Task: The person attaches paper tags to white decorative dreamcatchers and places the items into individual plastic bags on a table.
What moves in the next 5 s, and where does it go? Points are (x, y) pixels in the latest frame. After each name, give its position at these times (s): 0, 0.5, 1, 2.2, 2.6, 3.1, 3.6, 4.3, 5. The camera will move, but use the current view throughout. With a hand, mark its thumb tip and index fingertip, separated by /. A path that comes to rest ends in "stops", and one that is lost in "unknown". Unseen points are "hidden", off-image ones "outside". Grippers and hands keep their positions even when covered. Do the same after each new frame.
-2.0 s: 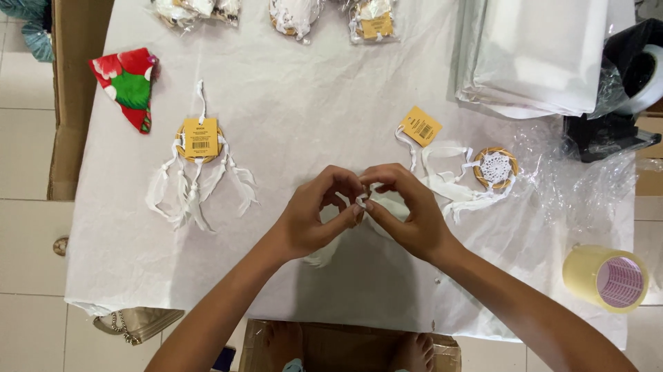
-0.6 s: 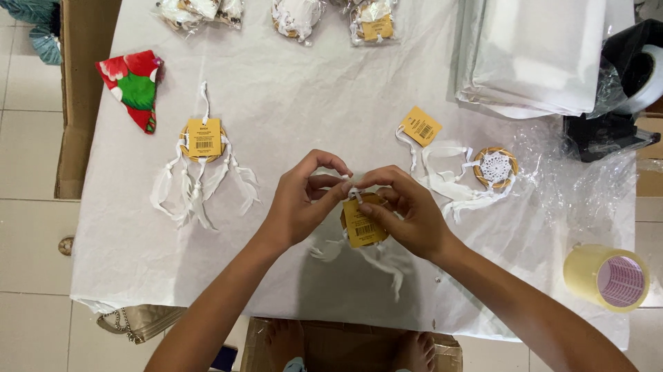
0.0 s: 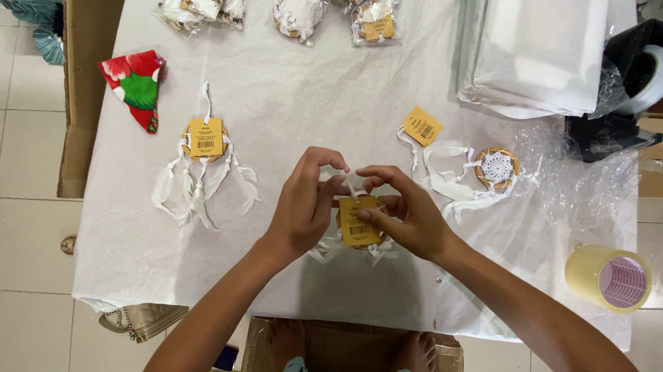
white feathered dreamcatcher with yellow tag: (360, 225) (355, 215) (354, 217) (358, 212) (355, 198) (271, 167) (256, 157) (251, 145) (246, 160)
dreamcatcher in a clear plastic bag: (375, 24) (375, 24) (375, 24) (375, 24) (375, 24) (375, 24) (366, 24) (364, 58) (360, 67)
left hand: (335, 172)/(342, 168) (332, 160)/(331, 155) (333, 147)/(332, 143) (350, 213)/(353, 185) (364, 220)/(369, 227) (262, 217)/(276, 225) (201, 226)/(212, 243) (284, 159)/(280, 134) (381, 136)/(373, 92)
right hand: (361, 215)/(360, 174) (357, 218)/(357, 170) (358, 222)/(357, 172) (365, 216)/(368, 165) (359, 201)/(356, 161) (272, 131)/(259, 117) (363, 45)/(355, 15) (372, 65)/(371, 62) (367, 76)/(365, 77)

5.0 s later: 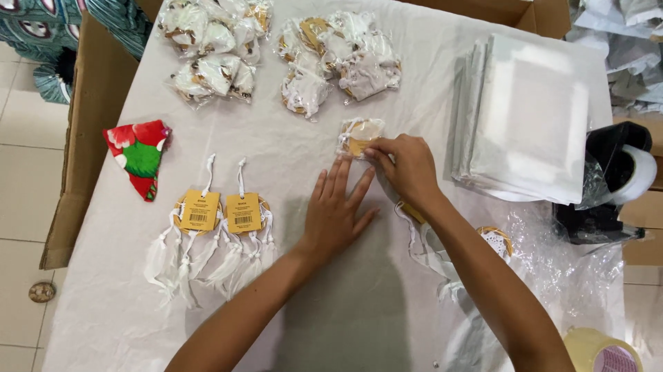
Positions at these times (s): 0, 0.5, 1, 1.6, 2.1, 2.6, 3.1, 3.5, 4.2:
dreamcatcher in a clear plastic bag: (360, 138) (356, 150) (357, 151) (355, 152) (355, 152) (358, 153) stops
right hand: (368, 151)/(366, 150) (363, 156)/(364, 155) (363, 153)/(370, 153) (360, 154)/(377, 155) (373, 138)/(393, 145) (520, 154)/(522, 153) (565, 278)/(568, 259) (659, 234)/(661, 230) (659, 228)/outside

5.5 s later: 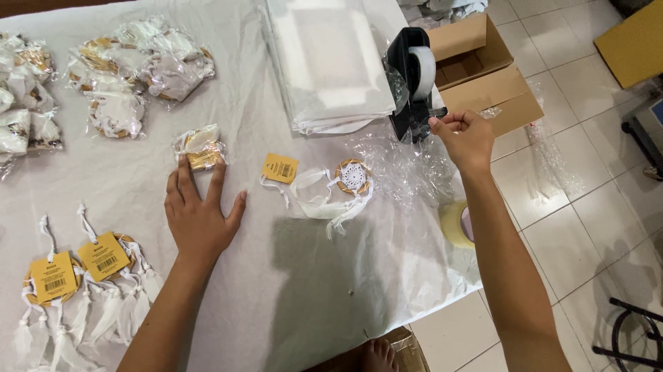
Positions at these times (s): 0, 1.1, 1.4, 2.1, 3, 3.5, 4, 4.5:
dreamcatcher in a clear plastic bag: (200, 148) (191, 153) (192, 175) (206, 237) (244, 251) (241, 252) (237, 252) (231, 256)
piece of clear tape: (429, 123) (465, 125) (440, 126) (376, 164) (359, 181) (295, 219) (252, 239) (234, 248)
left hand: (243, 192)/(221, 162) (239, 197)/(216, 166) (241, 222)/(218, 192) (217, 256)/(188, 230) (228, 259)/(225, 258) (214, 262)/(220, 260) (264, 290)/(248, 262) (260, 291)/(250, 263)
right hand: (431, 121)/(443, 121) (482, 120)/(489, 118) (451, 124)/(460, 118) (389, 151)/(392, 139) (367, 172)/(368, 162) (303, 214)/(299, 207) (257, 236)/(251, 230) (242, 249)/(229, 238)

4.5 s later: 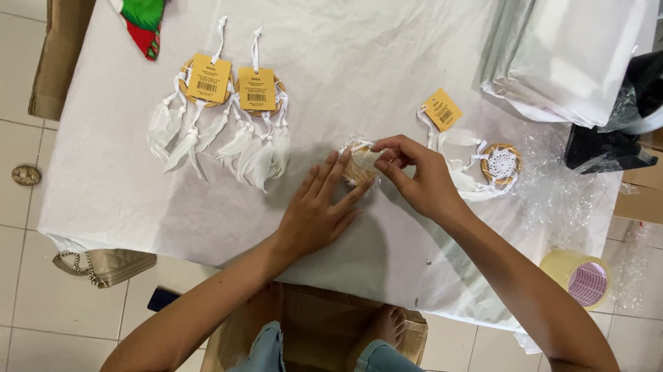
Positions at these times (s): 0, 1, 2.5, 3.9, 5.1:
piece of clear tape: (372, 158) (358, 157) (372, 165) hidden hidden
left hand: (361, 210)/(373, 180) (360, 208)/(372, 183) (360, 208)/(374, 182) (350, 209)/(357, 203) (342, 161)/(332, 154)
right hand: (378, 164)/(374, 146) (363, 173)/(355, 142) (379, 170)/(387, 114) (375, 194)/(376, 175) (420, 150)/(408, 156)

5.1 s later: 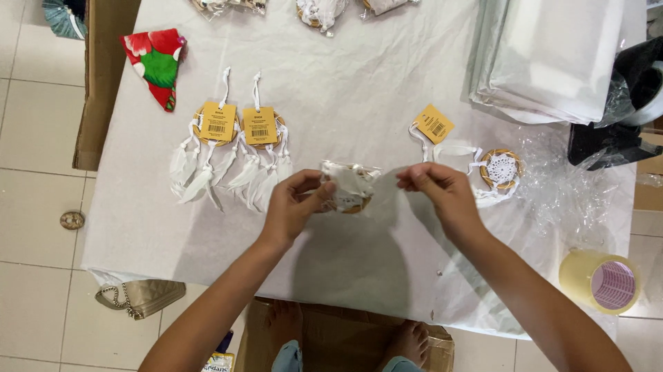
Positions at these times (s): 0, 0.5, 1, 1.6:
dreamcatcher in a clear plastic bag: (348, 187) (360, 200) (372, 183) (357, 14)
left hand: (338, 184)/(330, 179) (347, 196)/(341, 192) (342, 258)/(351, 232) (352, 269)/(361, 233)
right hand: (410, 167)/(400, 175) (388, 193)/(388, 184) (403, 179)/(394, 179) (394, 7)/(393, 3)

